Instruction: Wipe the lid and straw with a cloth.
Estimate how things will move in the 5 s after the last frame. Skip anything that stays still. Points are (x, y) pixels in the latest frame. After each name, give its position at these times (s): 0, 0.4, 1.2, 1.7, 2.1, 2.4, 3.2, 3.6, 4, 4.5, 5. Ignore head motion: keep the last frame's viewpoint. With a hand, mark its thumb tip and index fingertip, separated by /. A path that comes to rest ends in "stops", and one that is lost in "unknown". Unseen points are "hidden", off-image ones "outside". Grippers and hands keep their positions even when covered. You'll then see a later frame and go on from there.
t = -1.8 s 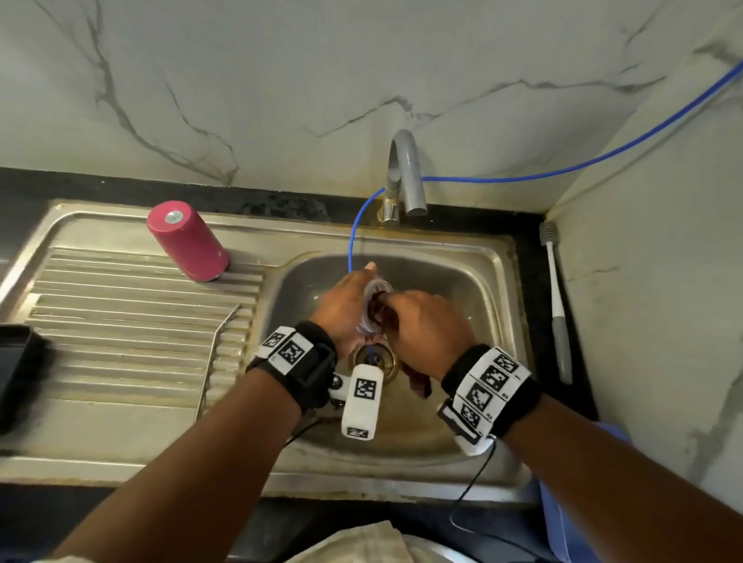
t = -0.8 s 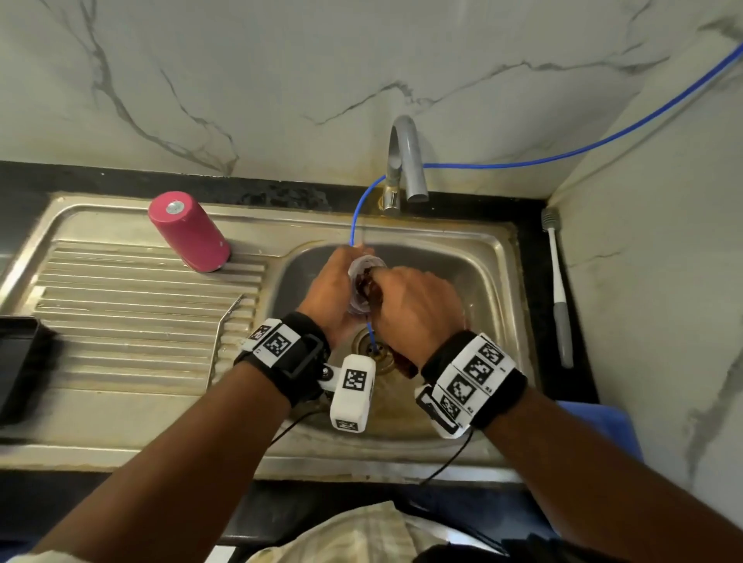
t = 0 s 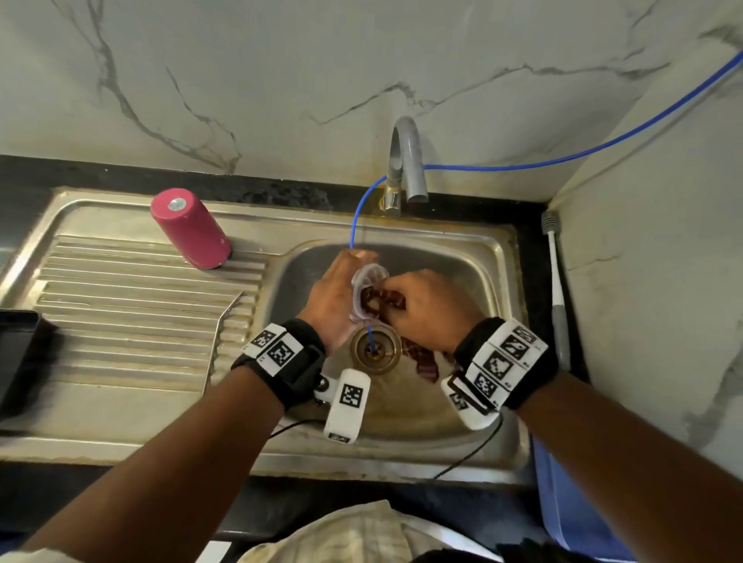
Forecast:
clear plastic lid: (368, 291) (359, 313) (375, 291) (365, 295) (369, 282) (358, 262) (373, 299) (338, 301) (228, 276) (202, 285) (190, 295)
maroon checked cloth: (401, 325) (374, 323) (404, 295) (378, 323) (391, 300) (383, 294) (401, 309) (385, 327) (346, 330) (320, 331) (323, 336)
left hand: (368, 256)/(378, 258) (358, 279)/(370, 287) (367, 250)/(399, 274) (356, 269)/(379, 284) (352, 245)/(386, 262) (343, 243)/(378, 263) (354, 262)/(383, 277) (324, 269)/(342, 281) (249, 285)/(217, 259) (214, 303)/(182, 270) (212, 315)/(181, 304)
right hand: (377, 304)/(382, 306) (372, 324)/(366, 311) (409, 249)/(401, 235) (374, 293)/(370, 269) (385, 252)/(379, 242) (381, 284)/(379, 264) (391, 277)/(386, 265) (374, 286)/(370, 278) (338, 294)/(335, 287) (310, 298)/(309, 292) (313, 302)/(316, 294)

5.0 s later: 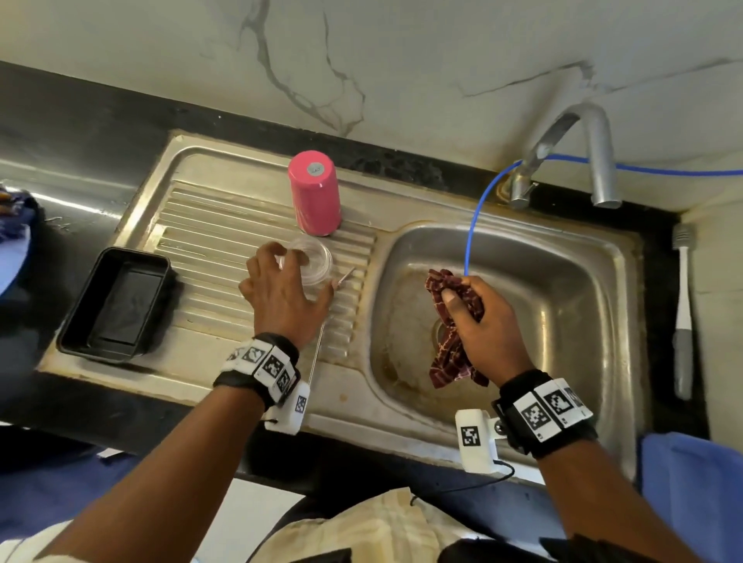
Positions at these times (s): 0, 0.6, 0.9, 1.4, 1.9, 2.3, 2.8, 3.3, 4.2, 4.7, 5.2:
maroon checked cloth: (453, 327) (468, 348) (488, 325) (525, 324) (551, 328) (563, 344) (668, 342) (551, 311) (539, 335) (561, 338) (535, 359)
bent metal straw: (325, 318) (354, 295) (434, 291) (512, 330) (511, 306) (578, 296) (481, 284) (541, 306) (543, 285) (534, 273) (507, 268)
left hand: (336, 288)/(306, 271) (346, 312)/(343, 315) (421, 304)/(427, 322) (488, 333)/(496, 350) (481, 324)/(487, 337) (546, 309)/(531, 334) (459, 301)/(457, 323) (513, 317)/(522, 344) (527, 312)/(520, 339) (524, 264)/(504, 286) (494, 225)/(487, 255)
right hand: (449, 292)/(447, 283) (469, 312)/(465, 304) (490, 301)/(488, 279) (528, 309)/(525, 300) (578, 284)/(551, 296) (586, 269)/(568, 300) (707, 260)/(676, 296) (543, 289)/(539, 281) (565, 280)/(524, 291) (543, 292)/(554, 328) (514, 312)/(524, 343)

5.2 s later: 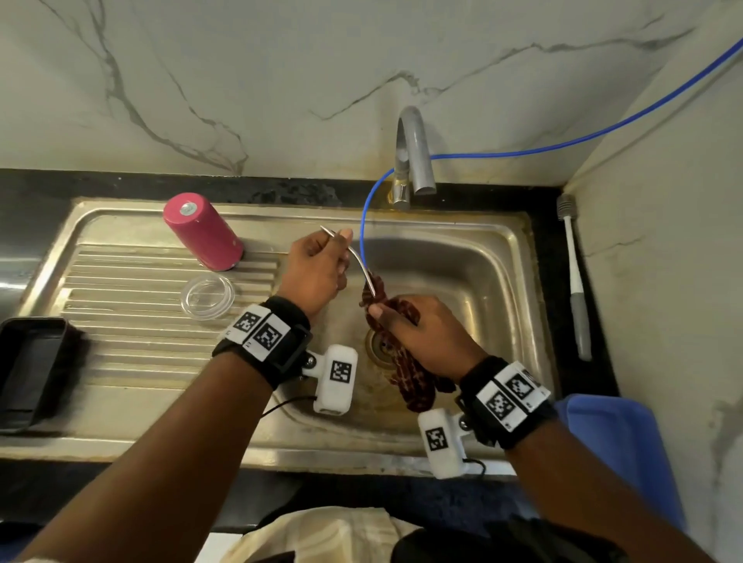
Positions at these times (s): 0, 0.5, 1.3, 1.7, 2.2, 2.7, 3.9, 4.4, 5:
maroon checked cloth: (404, 348) (450, 367) (411, 340) (428, 367) (434, 317) (371, 294) (368, 336) (383, 344) (629, 391)
bent metal straw: (362, 267) (365, 270) (370, 283) (392, 277) (363, 270) (380, 327) (209, 315) (217, 309) (249, 359)
left hand: (345, 230)/(341, 258) (309, 223)/(317, 245) (354, 247)/(349, 271) (393, 274)/(400, 296) (344, 287)/(359, 303) (352, 335)/(370, 346) (232, 335)/(240, 336) (257, 326)/(241, 318) (489, 375)/(481, 370)
right hand: (377, 306)/(392, 335) (418, 339)/(433, 358) (377, 324)/(402, 339) (396, 342)/(407, 362) (420, 289)/(422, 291) (377, 298)/(376, 287) (342, 305)/(349, 311) (364, 313)/(370, 318) (675, 406)/(699, 378)

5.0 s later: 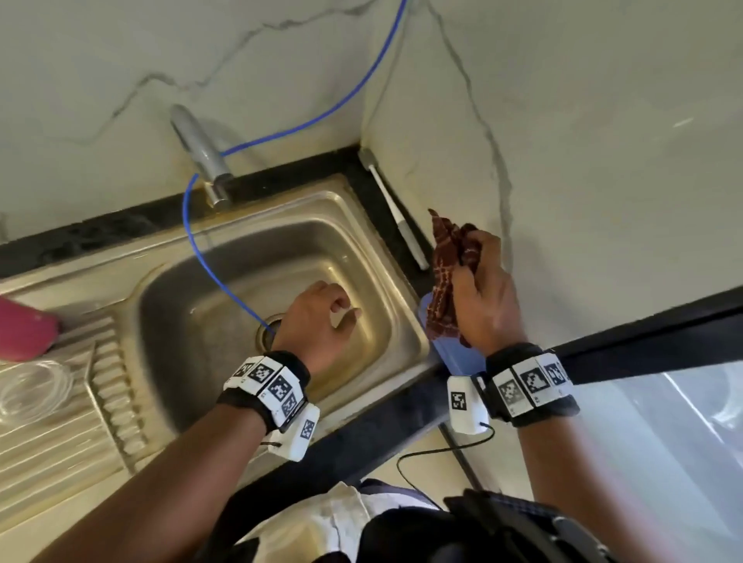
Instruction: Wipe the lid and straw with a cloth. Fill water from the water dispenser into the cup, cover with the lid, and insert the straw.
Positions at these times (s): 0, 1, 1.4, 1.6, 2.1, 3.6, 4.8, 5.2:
maroon checked cloth: (449, 273) (445, 312) (466, 313) (466, 313) (466, 313) hidden hidden hidden
pink steel cup: (23, 330) (23, 330) (23, 330) (23, 330) (7, 317) outside hidden hidden
left hand: (356, 312)/(348, 311) (371, 317)/(362, 317) (279, 283)/(270, 284) (134, 250)/(119, 250) (20, 294)/outside unknown
right hand: (461, 264)/(470, 240) (444, 296)/(452, 270) (322, 280)/(329, 276) (251, 274)/(261, 273) (146, 262)/(157, 259) unknown

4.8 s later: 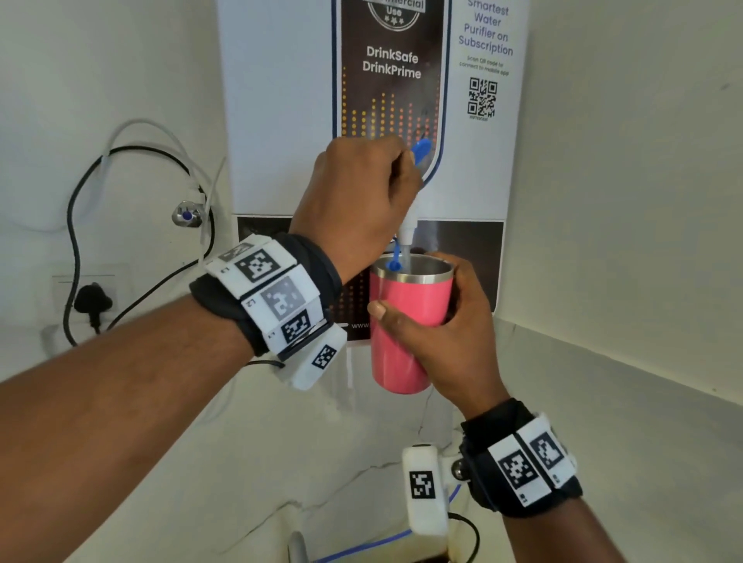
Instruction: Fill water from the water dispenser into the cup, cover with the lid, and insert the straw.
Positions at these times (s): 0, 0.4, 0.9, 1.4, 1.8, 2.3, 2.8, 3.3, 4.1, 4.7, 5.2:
pink steel cup: (410, 323) (407, 324) (407, 325) (408, 330) (408, 331) (408, 334) (407, 336) stops
right hand: (374, 310)/(423, 259) (370, 315)/(422, 261) (371, 316)/(422, 261) (372, 322)/(424, 266) (371, 324)/(426, 267) (368, 328)/(425, 270) (369, 329)/(425, 271) (371, 332)/(424, 273) (371, 330)/(424, 273) (367, 331)/(423, 274) (365, 335)/(421, 276)

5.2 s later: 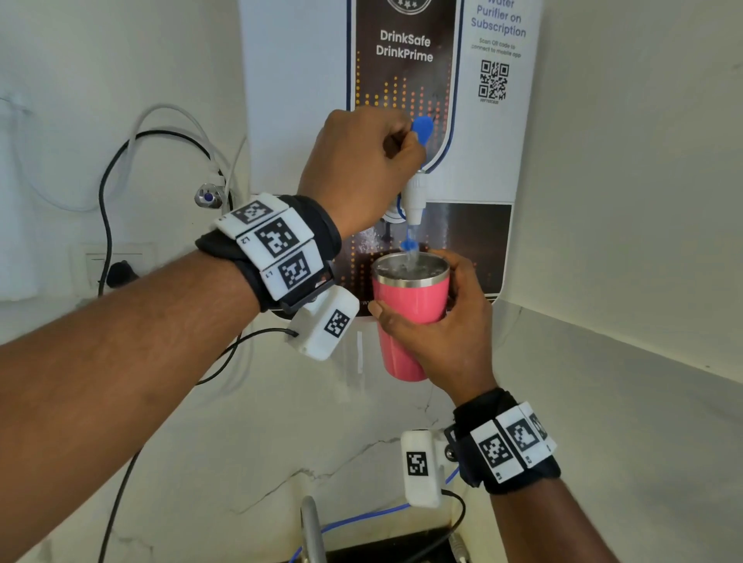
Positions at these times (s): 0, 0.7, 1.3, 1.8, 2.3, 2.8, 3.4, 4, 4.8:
pink steel cup: (410, 316) (373, 438) outside outside outside outside outside outside outside
blue dispenser tap lever: (421, 130) (420, 159) hidden hidden hidden hidden hidden hidden hidden
left hand: (410, 137)/(398, 168) (343, 307)/(340, 302) outside outside outside outside outside outside outside
right hand: (374, 309)/(428, 254) (337, 444)/(383, 379) outside outside outside outside outside outside outside

